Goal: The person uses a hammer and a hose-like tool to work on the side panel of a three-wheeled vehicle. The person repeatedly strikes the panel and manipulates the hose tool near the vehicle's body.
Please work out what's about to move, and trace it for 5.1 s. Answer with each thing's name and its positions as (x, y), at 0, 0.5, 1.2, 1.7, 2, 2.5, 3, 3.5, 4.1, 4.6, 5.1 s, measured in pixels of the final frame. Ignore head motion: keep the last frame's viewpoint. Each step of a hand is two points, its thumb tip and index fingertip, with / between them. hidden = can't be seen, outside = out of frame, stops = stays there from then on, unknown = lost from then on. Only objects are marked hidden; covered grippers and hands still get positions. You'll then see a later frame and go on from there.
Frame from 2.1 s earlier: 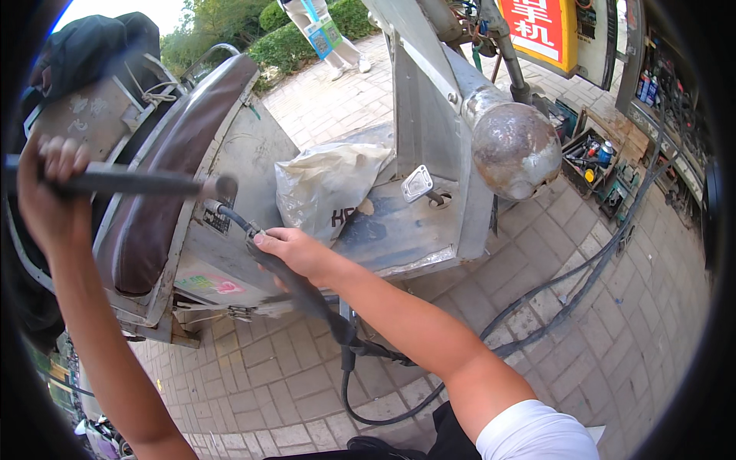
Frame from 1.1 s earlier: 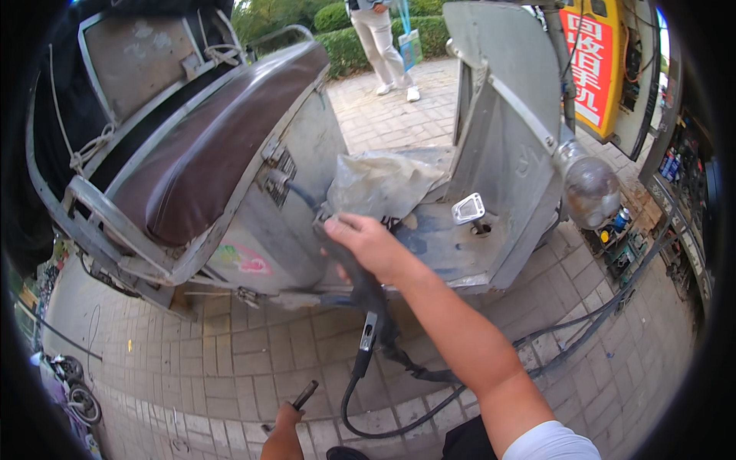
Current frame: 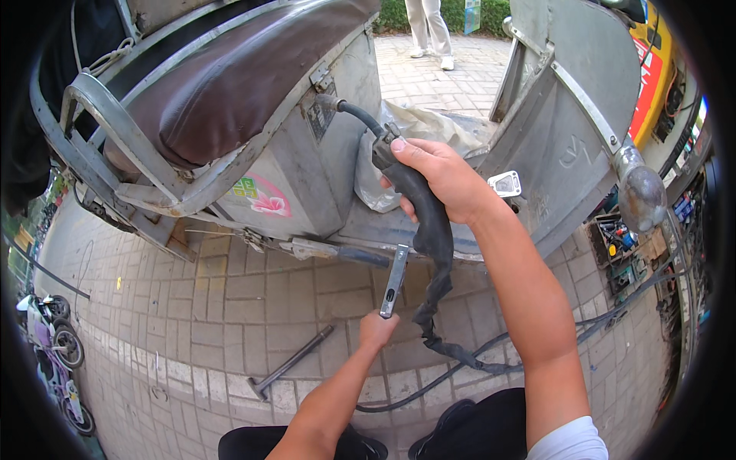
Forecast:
welding torch with black hose: (406, 182) (406, 181) (409, 183) (409, 182) (410, 183) (406, 183) (411, 184) (416, 177) (424, 161) (426, 151) (422, 153)
left hand: (395, 315)/(389, 322) (395, 321)/(386, 323) (398, 329)/(388, 333) (405, 320)/(395, 327) (408, 323)/(399, 330) (409, 322)/(399, 332) (410, 321)/(401, 332) (412, 317)/(397, 321) (408, 324)/(397, 325) (406, 325)/(394, 322) (394, 318)/(381, 313)
right hand: (394, 140)/(388, 164) (394, 142)/(388, 166) (396, 142)/(386, 165) (396, 145)/(389, 167) (398, 147)/(391, 168) (396, 147)/(388, 170) (398, 146)/(392, 168) (403, 137)/(394, 162) (412, 118)/(405, 149) (417, 110)/(404, 141) (411, 111)/(401, 141)

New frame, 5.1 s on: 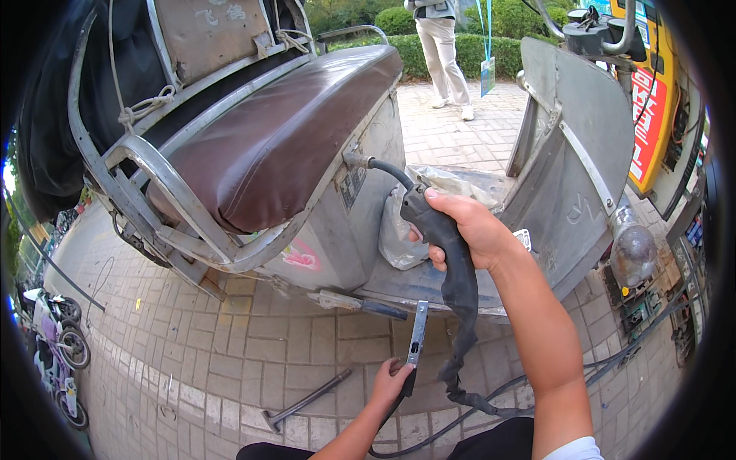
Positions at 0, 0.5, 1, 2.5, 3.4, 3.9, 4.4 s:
welding torch with black hose: (437, 228) (433, 232) (427, 235) (427, 233) (461, 266) (470, 260) (485, 249)
metal ground clamp with cable: (416, 338) (418, 341) (418, 341) (414, 336) (410, 334) (405, 334) (406, 372)
left hand: (409, 365)/(397, 360) (377, 334)/(367, 319) (374, 330)/(364, 318) (424, 367)/(414, 374) (417, 368)/(410, 377) (406, 367)/(399, 376) (407, 404)/(398, 412)
right hand: (429, 191)/(420, 217) (422, 196)/(417, 221) (422, 199)/(407, 223) (418, 201)/(411, 223) (462, 232)/(448, 246) (474, 229)/(459, 244) (494, 224)/(477, 238)

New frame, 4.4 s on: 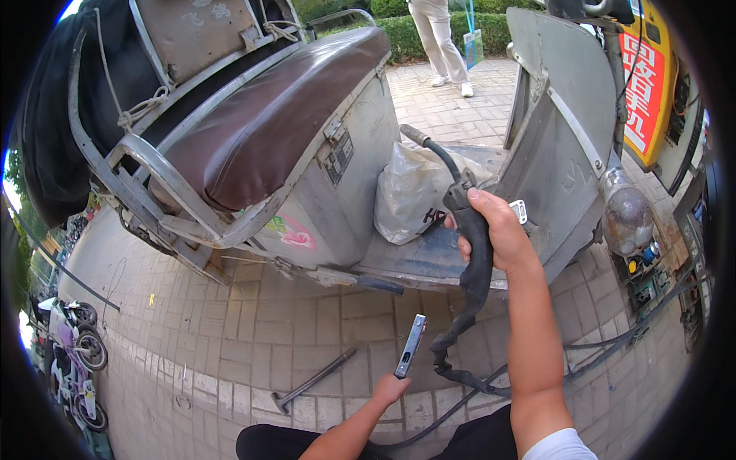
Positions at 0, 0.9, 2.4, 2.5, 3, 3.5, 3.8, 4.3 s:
welding torch with black hose: (468, 216) (493, 216) (403, 225) (401, 222) (409, 215) (412, 210) (421, 209) (532, 368)
metal ground clamp with cable: (409, 348) (397, 353) (384, 353) (385, 353) (381, 350) (313, 324) (336, 329) (374, 347)
left hand: (410, 381)/(402, 389) (399, 376)/(387, 384) (386, 380)/(377, 388) (387, 381)/(378, 389) (385, 381)/(377, 387) (324, 345)/(323, 356) (339, 358)/(339, 365) (368, 376)/(364, 381)
right hand: (475, 190)/(460, 206) (498, 185)/(483, 204) (387, 194)/(383, 213) (387, 190)/(384, 211) (395, 182)/(392, 202) (400, 176)/(397, 198) (407, 176)/(409, 202) (553, 355)/(532, 337)

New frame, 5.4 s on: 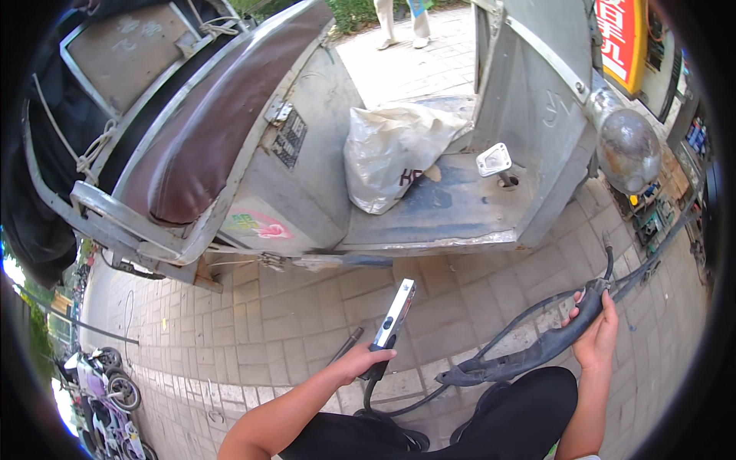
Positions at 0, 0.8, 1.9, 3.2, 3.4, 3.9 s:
welding torch with black hose: (584, 313) (575, 321) (466, 340) (393, 249) (381, 222) (367, 203)
metal ground clamp with cable: (392, 319) (365, 322) (216, 308) (202, 299) stops
left hand: (393, 353)/(388, 356) (368, 363)/(369, 360) (244, 338)/(238, 334) (231, 334)/(231, 307) (229, 333)/(229, 307) (230, 340)/(222, 317)
right hand: (609, 287)/(591, 291) (594, 299)/(578, 289) (460, 341)/(445, 312) (387, 224)/(377, 226) (366, 191)/(364, 203) (345, 165)/(347, 187)

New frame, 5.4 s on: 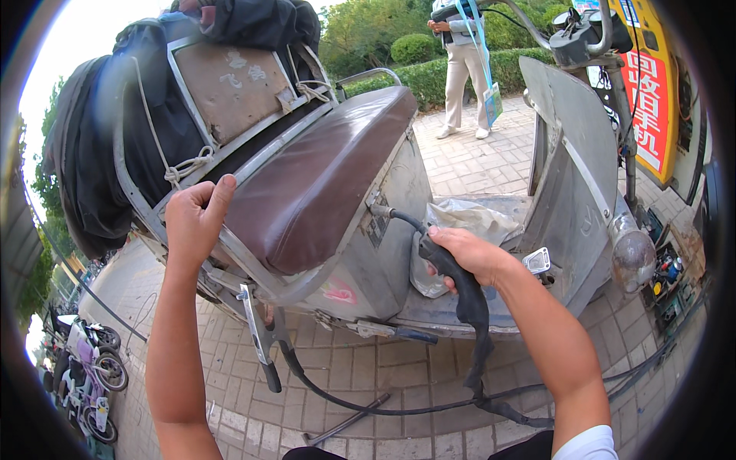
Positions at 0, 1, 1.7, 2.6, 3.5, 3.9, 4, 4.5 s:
welding torch with black hose: (446, 261) (441, 268) (441, 261) (447, 256) (449, 264) (445, 263) (444, 262) (448, 306)
left hand: (230, 177)/(216, 214) (232, 179)/(210, 215) (214, 187)/(206, 205) (290, 366)/(292, 351) (290, 374)/(294, 361) (293, 368)/(297, 353) (291, 369)/(294, 352) (281, 362)/(279, 345)
right hand: (431, 228)/(431, 252) (428, 237)/(424, 260) (431, 226)/(425, 255) (439, 222)/(433, 248) (440, 228)/(433, 254) (439, 230)/(431, 254) (437, 229)/(430, 255) (448, 272)/(440, 290)

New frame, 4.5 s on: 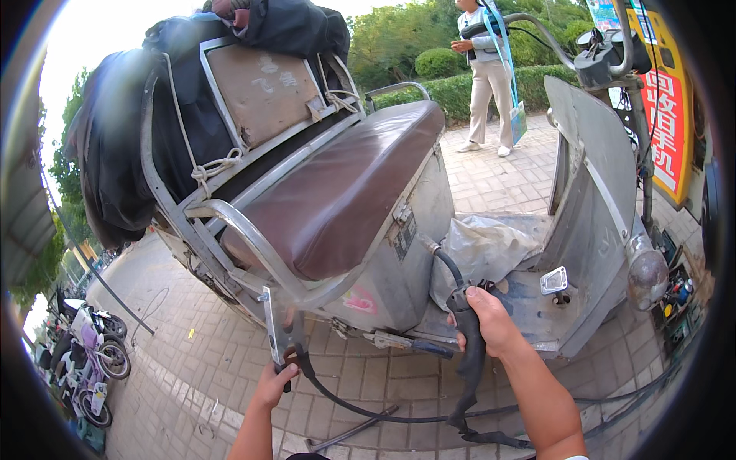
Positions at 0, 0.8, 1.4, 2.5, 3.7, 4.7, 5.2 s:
welding torch with black hose: (467, 320) (461, 291) (423, 288) (504, 301) (523, 304) (521, 312) (525, 311)
metal ground clamp with cable: (282, 333) (275, 333) (275, 330) (295, 336) (357, 397) (351, 414) (359, 402)
left hand: (295, 367)/(293, 351) (290, 373)/(293, 358) (292, 373)/(295, 361) (313, 374)/(315, 371) (330, 419)/(342, 419) (322, 427)/(327, 425) (322, 419)/(327, 419)
right hand: (470, 287)/(460, 304) (455, 274)/(455, 272) (416, 285)/(432, 266) (500, 295)/(505, 289) (518, 284)/(522, 292) stops

